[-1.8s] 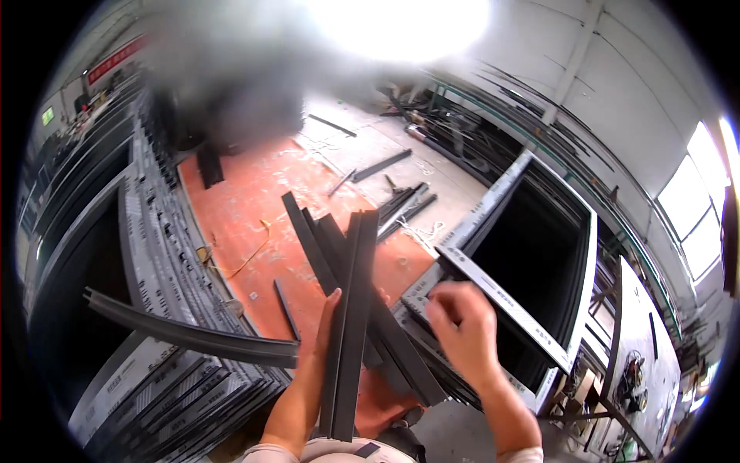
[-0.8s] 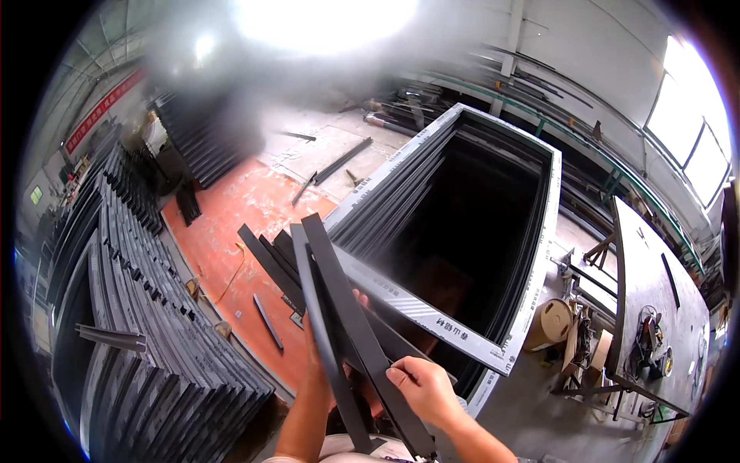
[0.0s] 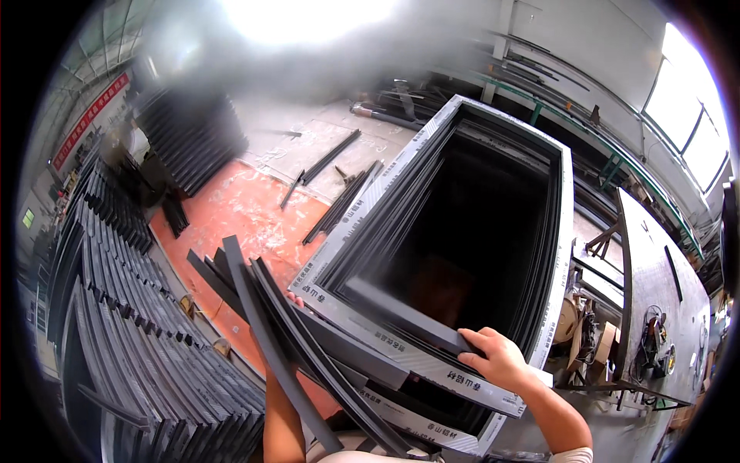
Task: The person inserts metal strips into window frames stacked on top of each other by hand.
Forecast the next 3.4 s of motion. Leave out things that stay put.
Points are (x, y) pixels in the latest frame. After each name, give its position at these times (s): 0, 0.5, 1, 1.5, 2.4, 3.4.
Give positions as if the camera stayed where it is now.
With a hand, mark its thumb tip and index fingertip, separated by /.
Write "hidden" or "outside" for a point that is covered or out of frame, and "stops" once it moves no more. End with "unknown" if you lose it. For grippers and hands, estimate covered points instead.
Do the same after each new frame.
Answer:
bundle of dark metal strips: (295, 333) (284, 336) (293, 337) (307, 347) (243, 372) (191, 364)
dark gray metal strip: (445, 337) (415, 337) (431, 345) (426, 343) (200, 320) (86, 320)
left hand: (261, 308)/(285, 295) (246, 308)/(270, 293) (266, 296)/(293, 284) (261, 313)/(288, 297) (247, 370)/(268, 354) (189, 368)/(209, 353)
right hand: (464, 356)/(466, 331) (434, 343)/(425, 336) (420, 343)/(422, 351) (416, 353)/(430, 353) (270, 360)/(245, 308) (93, 324)/(91, 297)

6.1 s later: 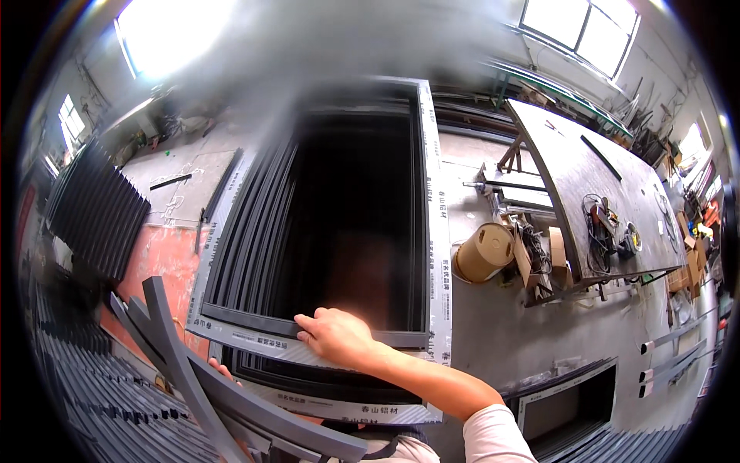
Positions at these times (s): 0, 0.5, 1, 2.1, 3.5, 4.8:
bundle of dark metal strips: hidden hidden (228, 367) (225, 374) (208, 384) (176, 409)
dark gray metal strip: (312, 330) (451, 223) (441, 233) stops
dark gray metal strip: hidden hidden hidden (311, 279) (310, 331) (318, 390)
right hand: (301, 335)/(302, 319) (442, 220)/(457, 212) (395, 272)/(402, 248) (341, 309)/(328, 272) (297, 334)/(306, 333) (325, 403)/(328, 388)

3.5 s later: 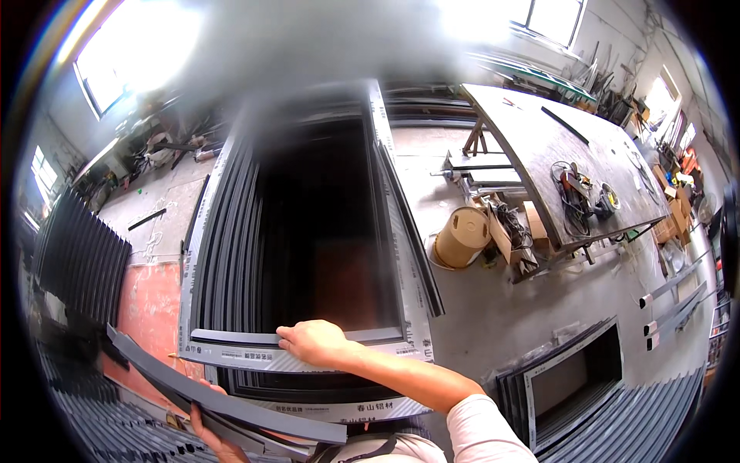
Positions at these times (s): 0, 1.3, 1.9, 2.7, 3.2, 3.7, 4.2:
bundle of dark metal strips: (208, 405) (183, 435) (189, 433) (187, 424) (188, 428) (194, 424) (208, 397)
dark gray metal strip: (295, 339) (305, 396) (312, 399) (311, 401) (309, 396) (359, 335) (416, 227)
left hand: (192, 403)/(191, 380) (164, 432)/(155, 412) (165, 427)/(156, 403) (165, 420)/(156, 395) (165, 424)/(157, 402) (170, 420)/(165, 398) (188, 393)/(190, 373)
right hand: (282, 343)/(292, 342) (320, 406)/(321, 391) (316, 407)/(311, 390) (306, 413)/(302, 395) (307, 413)/(300, 393) (391, 368)/(385, 341) (426, 267)/(446, 233)

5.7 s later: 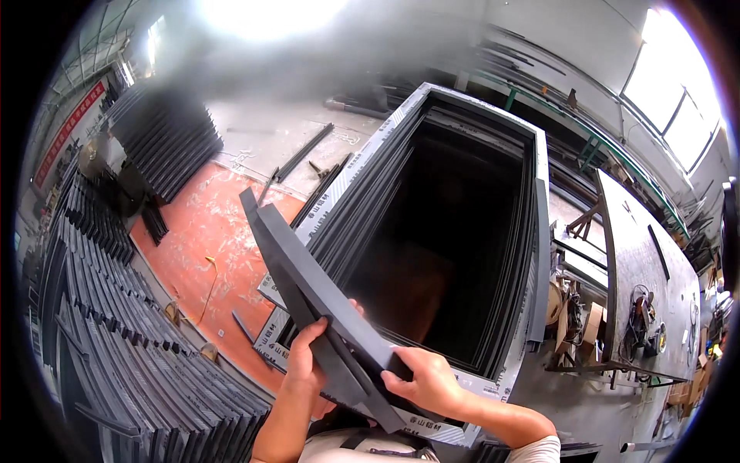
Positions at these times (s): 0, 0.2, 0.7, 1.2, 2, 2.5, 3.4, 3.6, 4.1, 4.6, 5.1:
bundle of dark metal strips: (318, 324) (314, 323) (242, 330) (229, 362) (234, 339) (237, 343) (239, 332) (239, 331) (251, 334) (244, 353) (248, 378)
dark gray metal strip: (347, 318) (352, 324) (371, 312) (339, 307) (399, 332) (388, 331) (394, 339) (396, 339) (394, 335) (429, 336) (413, 270)
left hand: (322, 318)/(348, 304) (312, 316)/(329, 309) (223, 319)/(231, 313) (209, 353)/(216, 344) (215, 328)/(222, 319) (213, 334)/(223, 326) (223, 326)/(224, 312) (218, 316)/(226, 312) (232, 327)/(239, 319) (232, 350)/(242, 341) (249, 376)/(259, 366)
right hand: (384, 377)/(393, 353) (388, 379)/(395, 355) (388, 356)/(398, 318) (349, 301)/(328, 293) (388, 344)/(411, 336) (365, 332)/(386, 339) (356, 332)/(373, 340) (353, 343)/(373, 335) (360, 349)/(388, 336) (432, 351)/(429, 324) (466, 322)/(457, 298)

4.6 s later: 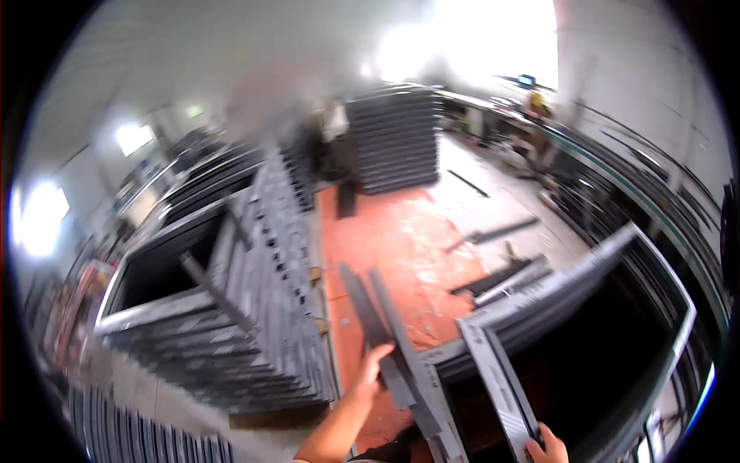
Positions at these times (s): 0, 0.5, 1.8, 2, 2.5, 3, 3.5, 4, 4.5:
bundle of dark metal strips: (391, 353) (372, 371) (341, 332) (347, 343) (361, 339) (501, 403) (402, 322) (421, 329) (440, 319)
dark gray metal strip: (532, 428) (565, 371) (228, 225) stops
dark gray metal strip: hidden hidden hidden hidden (381, 351) (540, 414) (557, 454) (518, 408) (513, 409)
left hand: (386, 345)/(396, 344) (376, 370)/(388, 369) (343, 347)/(352, 349) (343, 349)/(352, 351) (366, 348)/(378, 349) (501, 420)/(509, 419) (418, 327)/(418, 331) (430, 337)/(430, 335) (445, 328)/(444, 326)
right hand: (525, 440)/(535, 421) (569, 428)/(575, 407) (240, 233)/(245, 227) (234, 223)/(242, 213) (378, 386)/(392, 375) (505, 444)/(496, 436) outside (512, 406)/(520, 419) (508, 407)/(511, 420)

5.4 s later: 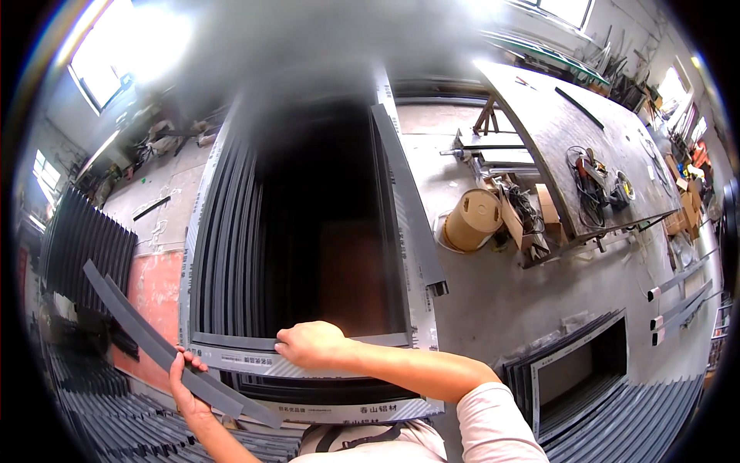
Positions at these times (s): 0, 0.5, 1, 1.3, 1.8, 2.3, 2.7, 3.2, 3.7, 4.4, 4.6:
bundle of dark metal strips: (171, 353) (172, 369) (171, 380) (165, 405) (161, 419) (160, 404) (155, 387) (158, 401) (168, 406) (183, 390) (181, 391)
dark gray metal strip: (298, 344) (300, 343) (293, 338) (260, 364) (308, 395) stops
left hand: (178, 355)/(178, 349) (177, 367)/(178, 362) (179, 379)/(179, 374) (167, 401)/(169, 397) (162, 409)/(164, 406) (160, 392)/(164, 390) (161, 381)/(163, 376) (152, 392)/(156, 388) (165, 397)/(168, 394) (184, 382)/(187, 382) (183, 382)/(185, 383)
right hand: (279, 347)/(291, 347) (280, 344)/(287, 342) (286, 343)/(300, 337) (275, 379)/(292, 365) (314, 405)/(328, 395) (300, 403)/(312, 393) (301, 399)/(314, 389) (309, 402)/(317, 395) (318, 403)/(311, 391) (301, 402)/(299, 388) (297, 401)/(310, 393)

